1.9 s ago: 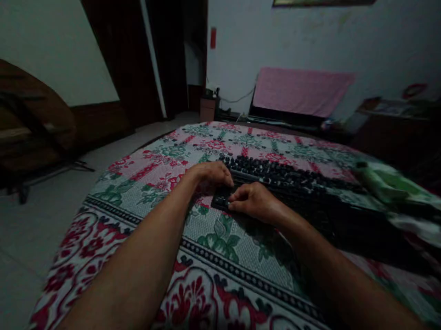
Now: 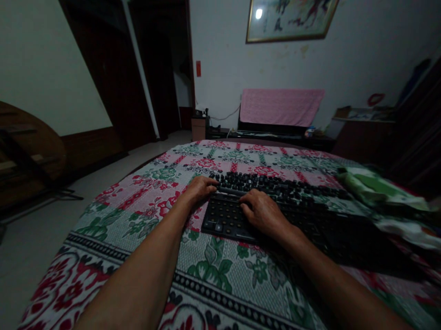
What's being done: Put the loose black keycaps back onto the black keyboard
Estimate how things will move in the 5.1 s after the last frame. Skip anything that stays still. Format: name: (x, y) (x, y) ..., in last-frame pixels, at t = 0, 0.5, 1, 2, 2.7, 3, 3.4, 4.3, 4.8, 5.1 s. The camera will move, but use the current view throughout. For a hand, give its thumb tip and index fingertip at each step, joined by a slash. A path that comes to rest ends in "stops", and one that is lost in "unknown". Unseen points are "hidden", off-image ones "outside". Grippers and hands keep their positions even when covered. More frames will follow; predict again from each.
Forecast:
small black keycap: hidden (212, 182) (237, 192) (231, 225) (227, 227) (228, 226) (229, 225) (227, 227) stops
left hand: (215, 188)/(217, 183) (213, 187)/(215, 183) (235, 192)/(237, 188) (231, 192)/(233, 191) (231, 199)/(233, 198) (230, 200)/(231, 199) (227, 213)/(228, 214) (224, 227)/(224, 225) (226, 195)/(224, 196) (223, 188)/(223, 188)
right hand: (243, 204)/(241, 202) (244, 204)/(241, 202) (243, 196)/(239, 187) (237, 228)/(236, 228) (232, 232)/(233, 230) (233, 232)/(235, 232) (234, 231)/(234, 229) (232, 234)/(233, 230) (233, 228)/(235, 232) (246, 199)/(243, 199)

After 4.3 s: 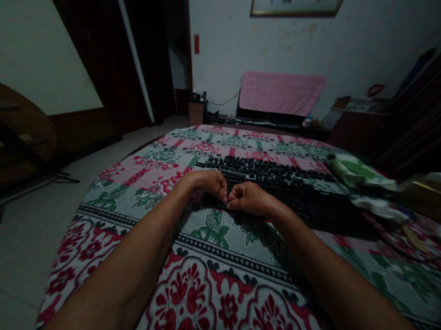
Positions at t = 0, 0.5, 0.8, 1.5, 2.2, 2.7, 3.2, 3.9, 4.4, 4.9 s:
long black spacebar keycap: (233, 174) (233, 174) (233, 174) (231, 171) (239, 164) (255, 179) (251, 184) (248, 200) (249, 202) (253, 205)
left hand: (223, 200)/(223, 200) (225, 174)/(223, 176) (222, 169)/(222, 169) (219, 168)/(220, 169) (226, 165)/(225, 158) (242, 172)/(241, 165) (239, 176)/(235, 180) (235, 192)/(233, 194) (239, 194)/(238, 196) (240, 200)/(243, 199)
right hand: (230, 206)/(231, 204) (232, 201)/(232, 205) (244, 178)/(241, 178) (244, 174)/(243, 175) (251, 173)/(252, 175) (269, 189)/(268, 188) (262, 191)/(257, 188) (259, 206)/(253, 207) (264, 208)/(257, 209) (265, 211)/(260, 210)

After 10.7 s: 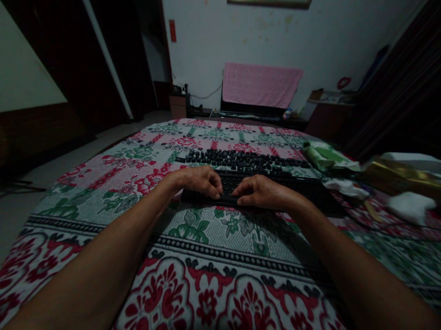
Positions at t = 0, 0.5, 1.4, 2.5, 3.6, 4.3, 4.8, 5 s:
right hand: (242, 203)/(233, 199) (242, 203)/(235, 200) (242, 202)/(234, 200) (251, 198)/(241, 193) (250, 202)/(243, 201) stops

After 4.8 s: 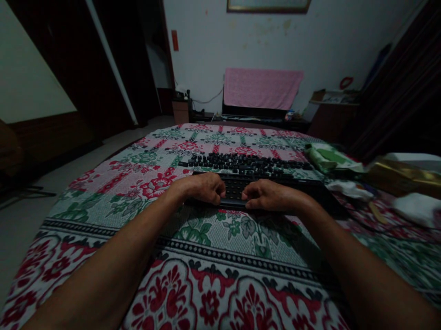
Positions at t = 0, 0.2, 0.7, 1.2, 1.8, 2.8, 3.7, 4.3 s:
long black spacebar keycap: (233, 203) (233, 203) (234, 193) (232, 187) (232, 189) (231, 201) stops
left hand: (216, 202)/(221, 201) (216, 202)/(221, 202) (217, 195)/(220, 192) (215, 188)/(216, 183) (218, 192)/(221, 188) (219, 203)/(223, 201) stops
right hand: (248, 207)/(245, 205) (250, 208)/(247, 205) (254, 196)/(252, 194) (254, 201)/(253, 203) (253, 192)/(247, 179) (246, 205)/(242, 202) stops

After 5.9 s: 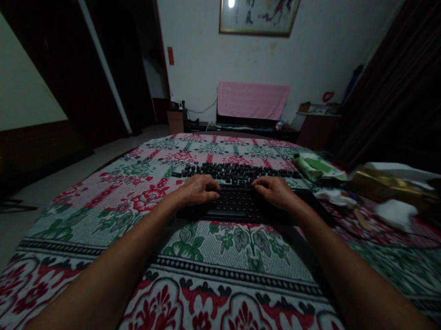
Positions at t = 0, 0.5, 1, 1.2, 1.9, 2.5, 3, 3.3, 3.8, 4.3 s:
black keyboard: (251, 204) (256, 204) (246, 203) (245, 202) (239, 203) stops
small black keycap: hidden hidden hidden hidden (228, 180) (228, 181) (240, 209) (238, 211) (236, 213) (235, 214)
left hand: (219, 195)/(220, 191) (229, 227)/(235, 201) (215, 224)/(220, 200) (218, 207)/(218, 197) (217, 183)/(220, 183) (216, 183)/(220, 183) (218, 182)/(221, 181) (224, 186)/(225, 186) (228, 203)/(228, 204) (231, 213)/(232, 213)
right hand: (257, 187)/(251, 186) (264, 187)/(261, 185) (255, 190)/(251, 186) (253, 190)/(251, 186) (231, 180)/(230, 174) (231, 176)/(229, 173) (246, 213)/(239, 208) (244, 215)/(239, 209) (241, 215)/(240, 217) (240, 216)/(237, 216)

